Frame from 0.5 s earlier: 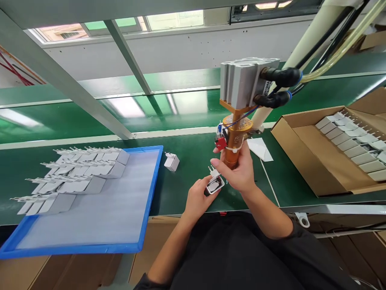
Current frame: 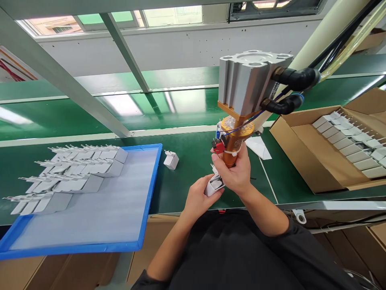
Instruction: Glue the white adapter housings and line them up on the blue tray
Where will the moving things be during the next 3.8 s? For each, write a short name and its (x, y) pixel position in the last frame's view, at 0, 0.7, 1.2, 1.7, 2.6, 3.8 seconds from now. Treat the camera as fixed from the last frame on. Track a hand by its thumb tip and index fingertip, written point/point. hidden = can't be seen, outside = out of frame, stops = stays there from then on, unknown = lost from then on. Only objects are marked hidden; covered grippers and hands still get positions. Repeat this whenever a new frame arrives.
orange pneumatic glue dispenser: (238, 122) (238, 123) (241, 122) (244, 118) (273, 117) (272, 121)
white adapter housing: (215, 184) (217, 186) (220, 187) (214, 182) (202, 176) (198, 177)
left hand: (221, 190)/(216, 180) (223, 189)/(219, 182) (230, 188)/(224, 179) (221, 187)/(216, 178) (205, 184)/(204, 176) (202, 180)/(200, 174)
right hand: (211, 158)/(222, 152) (203, 164)/(219, 151) (207, 163)/(218, 157) (222, 157)/(229, 149) (244, 147)/(258, 145) (247, 149)/(256, 146)

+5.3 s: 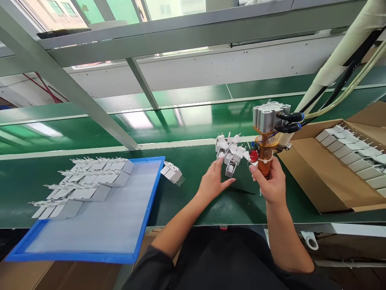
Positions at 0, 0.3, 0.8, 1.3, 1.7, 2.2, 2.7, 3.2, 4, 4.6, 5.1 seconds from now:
orange pneumatic glue dispenser: (267, 140) (269, 143) (265, 141) (236, 139) (214, 137) (217, 143) (215, 141) (219, 142) (212, 146) (212, 145) (266, 135)
white adapter housing: (231, 167) (226, 167) (206, 185) (205, 188) (209, 194) (210, 197) (211, 198) (212, 197) (216, 201) (219, 196) (209, 196)
left hand: (226, 177)/(217, 158) (225, 175)/(222, 156) (207, 195)/(213, 185) (210, 195)/(206, 188) (214, 199)/(212, 191) (216, 202)/(213, 195) (217, 203)/(215, 196) (217, 203)/(216, 196) (225, 205)/(223, 191) (226, 199)/(222, 190) (214, 204)/(212, 191)
right hand: (249, 167)/(255, 163) (252, 169)/(259, 165) (249, 169)/(254, 165) (224, 169)/(231, 161) (197, 171)/(211, 162) (204, 170)/(214, 167) (198, 173)/(212, 165) (205, 172)/(214, 169) (195, 178)/(210, 172) (204, 181)/(213, 170) (250, 168)/(270, 150)

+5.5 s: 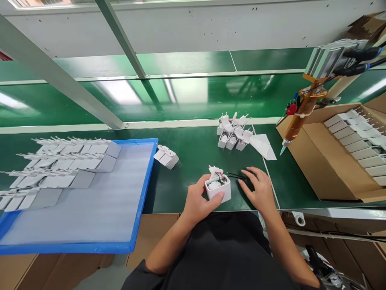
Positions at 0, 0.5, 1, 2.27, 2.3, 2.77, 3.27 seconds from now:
white adapter housing: (218, 186) (218, 183) (218, 183) (190, 174) (190, 174) (191, 176) (191, 177)
black tweezers: (238, 176) (238, 188) (235, 189) (231, 173) stops
left hand: (221, 193)/(219, 180) (219, 187)/(218, 176) (219, 186)/(216, 175) (193, 172)/(193, 168) (193, 172)/(193, 166) (191, 176)/(193, 164) (195, 178)/(191, 169)
right hand: (242, 179)/(243, 172) (248, 192)/(243, 189) (242, 195)/(235, 190) (234, 175)/(231, 173) stops

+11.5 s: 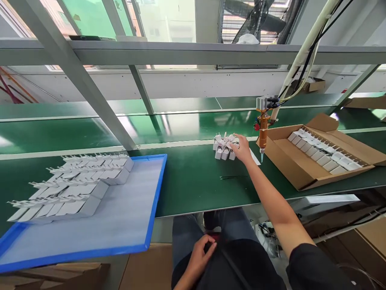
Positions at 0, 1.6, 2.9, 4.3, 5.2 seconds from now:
black tweezers: hidden (178, 184) (192, 196) (191, 194) (198, 188)
white tissue: (255, 157) (201, 197) (210, 208) (211, 191) (223, 195)
left hand: (217, 242)/(215, 248) (179, 192)/(175, 192) (190, 192)/(185, 191) (194, 194)/(185, 196) (196, 190)/(190, 184)
right hand: (230, 142)/(232, 135) (204, 216)/(196, 209) (218, 190)/(211, 201) (212, 196)/(220, 195) (229, 200)/(227, 193)

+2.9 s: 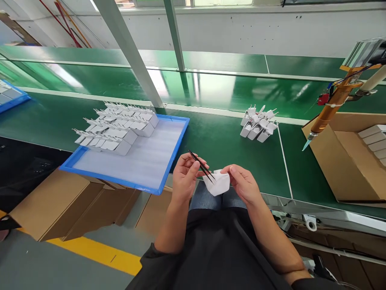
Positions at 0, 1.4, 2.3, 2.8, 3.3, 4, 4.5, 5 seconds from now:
black tweezers: (202, 166) (201, 164) (210, 160) (221, 168) (270, 119) (265, 119) (267, 117) (267, 114)
white tissue: (217, 183) (223, 167) (235, 176) (238, 169) (307, 107) (299, 92) (290, 96) (286, 93)
left hand: (201, 162)/(197, 159) (204, 165)/(195, 163) (208, 162)/(202, 154) (220, 173)/(221, 173) (272, 124)/(275, 129) (273, 108)/(266, 122) (270, 111)/(267, 121) (263, 112)/(262, 120)
right hand: (231, 167)/(220, 175) (223, 172)/(231, 172) (241, 181)/(240, 173) (243, 168)/(239, 169) (289, 120)/(287, 117) (287, 102)/(281, 98) (279, 107)/(276, 103) (279, 105)/(272, 102)

